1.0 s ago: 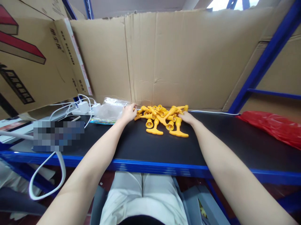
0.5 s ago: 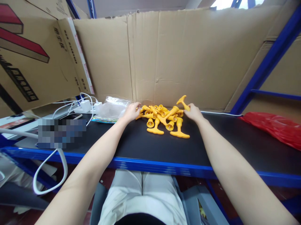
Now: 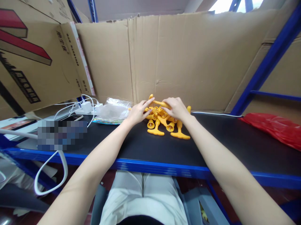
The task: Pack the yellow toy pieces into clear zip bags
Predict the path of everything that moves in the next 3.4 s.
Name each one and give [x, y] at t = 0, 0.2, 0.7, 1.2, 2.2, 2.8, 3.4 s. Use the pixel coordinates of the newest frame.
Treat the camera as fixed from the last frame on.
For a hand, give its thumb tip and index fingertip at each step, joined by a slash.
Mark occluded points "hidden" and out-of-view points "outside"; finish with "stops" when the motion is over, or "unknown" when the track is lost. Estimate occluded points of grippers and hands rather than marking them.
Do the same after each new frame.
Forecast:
yellow T-handle corkscrew: [153, 101] [149, 104] [148, 104] [148, 105] [145, 105] stops
yellow corkscrew cap: [164, 104] [159, 107] [160, 106] [160, 107] [182, 96] [200, 115] [197, 113]
left hand: [151, 110]/[154, 98] [147, 109]/[150, 101] [148, 109]/[149, 101] [148, 110]/[150, 102] [144, 108]/[143, 104] stops
right hand: [163, 108]/[162, 104] [158, 111]/[156, 107] [160, 108]/[158, 106] [159, 109]/[158, 105] [180, 98]/[182, 92] [197, 118]/[204, 114] [192, 117]/[193, 115]

